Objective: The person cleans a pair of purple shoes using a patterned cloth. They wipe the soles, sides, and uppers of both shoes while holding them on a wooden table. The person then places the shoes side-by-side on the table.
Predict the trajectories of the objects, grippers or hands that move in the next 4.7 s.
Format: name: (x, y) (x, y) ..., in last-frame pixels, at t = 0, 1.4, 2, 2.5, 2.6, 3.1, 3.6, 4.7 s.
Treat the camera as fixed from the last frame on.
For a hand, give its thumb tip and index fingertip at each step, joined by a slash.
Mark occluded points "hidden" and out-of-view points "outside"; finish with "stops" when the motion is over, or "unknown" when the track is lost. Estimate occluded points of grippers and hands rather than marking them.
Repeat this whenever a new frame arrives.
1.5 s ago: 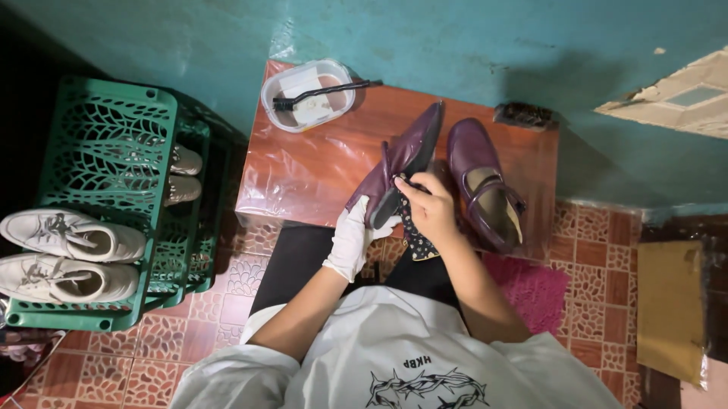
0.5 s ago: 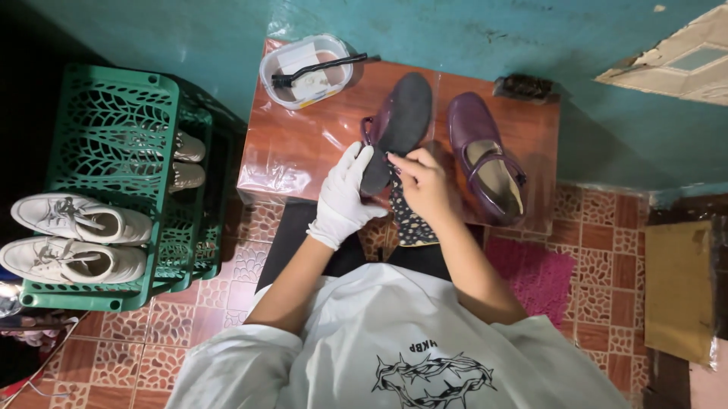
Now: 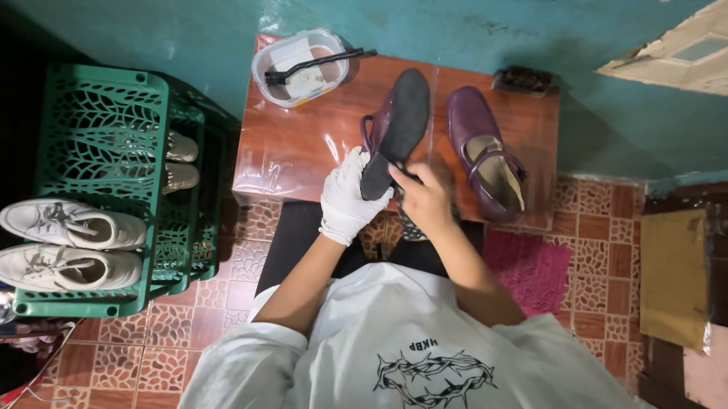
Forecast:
purple strap shoe: (394, 132) (389, 145) (390, 148) (391, 147) (390, 145) (396, 152) stops
black floral patterned cloth: (409, 220) (419, 187) (419, 206) (422, 212) (424, 205) (426, 199) (422, 211) (437, 178)
left hand: (390, 191)/(367, 153) (391, 202)/(368, 168) (393, 202)/(367, 170) (394, 201)/(369, 166) (393, 199)/(368, 167) (391, 207)/(375, 181) (389, 207)/(372, 174) (390, 206)/(380, 180)
right hand: (408, 181)/(389, 171) (420, 126)/(405, 121) (425, 150)/(410, 142) (426, 162)/(411, 152) (432, 151)/(418, 142) (424, 137)/(410, 132) (405, 145)/(393, 143) (427, 111)/(416, 105)

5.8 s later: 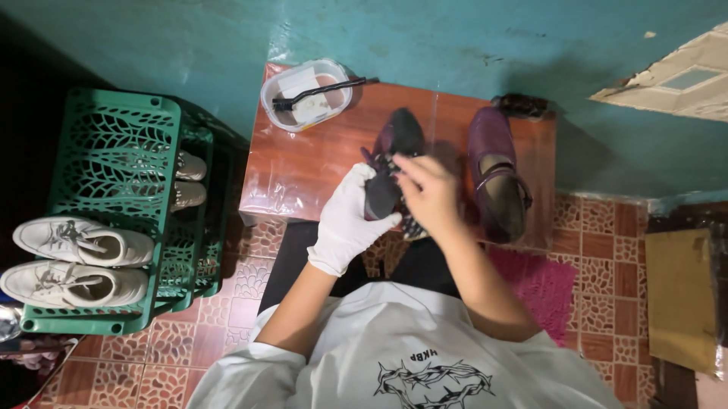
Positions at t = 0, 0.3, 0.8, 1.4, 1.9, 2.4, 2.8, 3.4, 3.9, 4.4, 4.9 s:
purple strap shoe: (391, 159) (395, 164) (398, 170) (399, 166) (395, 166) (395, 166) (403, 167) (397, 165) (398, 162) (399, 168) (400, 170)
black floral patterned cloth: (411, 223) (408, 226) (405, 256) (410, 254) (412, 241) (405, 260) (406, 255) (429, 264) (423, 237) (415, 219) (428, 185)
left hand: (403, 219)/(378, 179) (402, 236)/(385, 181) (404, 236)/(384, 184) (400, 222)/(380, 185) (395, 227)/(374, 189) (396, 220)/(372, 183) (400, 221)/(380, 187) (396, 222)/(373, 186) (389, 220)/(383, 188) (392, 230)/(390, 197) (391, 232)/(392, 198)
right hand: (399, 175)/(393, 158) (415, 185)/(407, 171) (392, 204)/(387, 197) (401, 203)/(390, 198) (411, 188)/(395, 183) (401, 220)/(383, 215) (404, 206)/(381, 201) (418, 221)/(396, 224) (427, 193)/(410, 189) (414, 164)/(400, 162) (433, 124)/(418, 117)

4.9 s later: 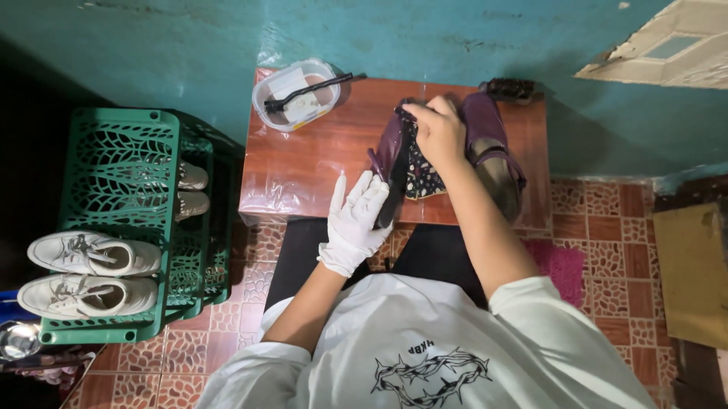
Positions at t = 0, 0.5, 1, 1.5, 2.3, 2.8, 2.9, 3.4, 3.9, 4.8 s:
black floral patterned cloth: (421, 173) (421, 221) (429, 183) (434, 191) (416, 204) (423, 212) (426, 213) (420, 216) (420, 219) (438, 214)
left hand: (389, 221)/(386, 187) (388, 206)/(355, 172) (372, 193)/(350, 172) (376, 198)/(352, 174) (377, 192)/(354, 170) (371, 205)/(347, 179) (374, 207)/(351, 180) (374, 210)/(350, 180) (372, 211)/(346, 182) (386, 231)/(361, 190)
right hand: (421, 113)/(405, 108) (422, 168)/(408, 162) (440, 129)/(429, 118) (441, 137)/(425, 128) (428, 152)/(410, 143) (438, 163)/(417, 152) (440, 162)/(421, 151) (436, 174)/(416, 161) (433, 173)/(420, 159) (444, 171)/(428, 156)

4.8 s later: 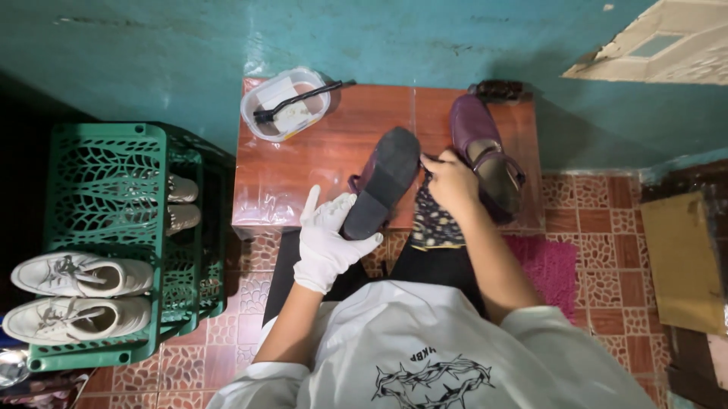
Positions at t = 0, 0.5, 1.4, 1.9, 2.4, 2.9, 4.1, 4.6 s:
purple strap shoe: (381, 182) (389, 186) (392, 187) (395, 189) (391, 185) (388, 181) (379, 186) (377, 185)
black floral patterned cloth: (432, 219) (425, 229) (421, 208) (427, 208) (421, 217) (406, 237) (444, 252) (436, 260)
left hand: (381, 241)/(353, 201) (389, 241)/(369, 201) (388, 245)/(375, 202) (391, 249)/(374, 204) (396, 243)/(368, 202) (391, 242)/(364, 205) (375, 244)/(352, 203) (368, 243)/(349, 203)
right hand: (437, 176)/(420, 162) (434, 182)/(420, 158) (415, 157)/(398, 135) (431, 158)/(416, 140) (418, 174)/(418, 147) (407, 197)/(392, 186) (427, 207)/(403, 197) (420, 211)/(396, 202)

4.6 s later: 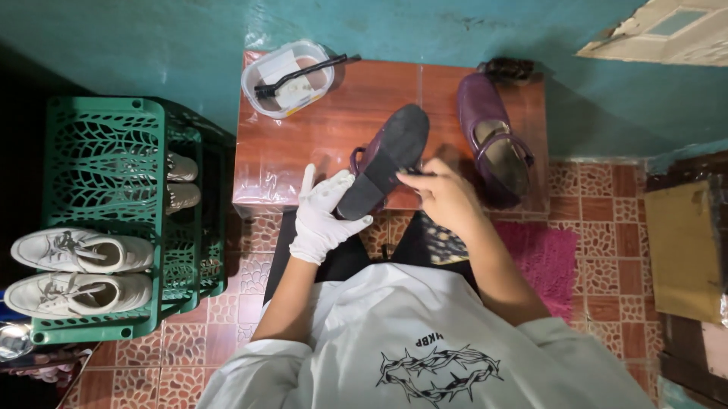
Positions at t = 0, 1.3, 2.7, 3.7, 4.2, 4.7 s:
purple strap shoe: (382, 161) (396, 153) (396, 159) (377, 161) (374, 155) (370, 142)
black floral patterned cloth: (440, 239) (419, 238) (423, 243) (397, 199) (425, 167) (415, 209)
left hand: (371, 221)/(352, 179) (399, 218)/(377, 169) (401, 206)/(369, 146) (350, 172)/(344, 164) (329, 159)/(344, 165) (334, 168)/(377, 181)
right hand: (425, 189)/(400, 179) (411, 192)/(384, 179) (422, 220)/(393, 221) (407, 161)/(382, 144) (440, 124)/(423, 98) (417, 162)/(397, 144)

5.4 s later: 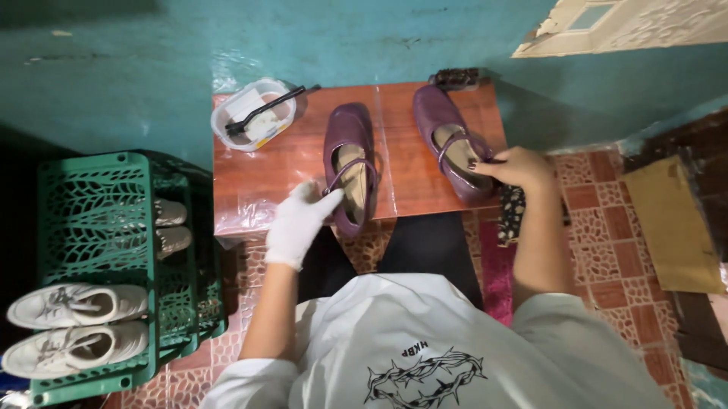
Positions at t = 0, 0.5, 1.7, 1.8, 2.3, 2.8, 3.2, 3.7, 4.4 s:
purple strap shoe: (350, 168) (339, 154) (334, 144) (344, 138) (300, 76) (317, 107) (351, 137) stops
purple strap shoe: (453, 144) (389, 151) (387, 149) (391, 143) (364, 87) (384, 117) (398, 145) stops
black floral patterned cloth: (511, 211) (446, 237) (455, 135) (456, 127) (459, 128) (462, 129) (464, 130) (460, 149) (548, 63)
left hand: (340, 191)/(316, 185) (327, 171)/(317, 160) (381, 215)/(372, 202) (378, 205)/(357, 191) (325, 165)/(293, 133) (369, 198)/(341, 187) (385, 209)/(376, 204) (394, 172)/(371, 177) (381, 173)/(371, 172)
right hand: (466, 169)/(491, 166) (401, 180)/(414, 185) (441, 165)/(444, 132) (430, 155)/(435, 131) (304, 199)/(293, 186) (393, 195)/(409, 163) (447, 164)/(444, 140) (462, 125)/(499, 105) (495, 126)/(493, 118)

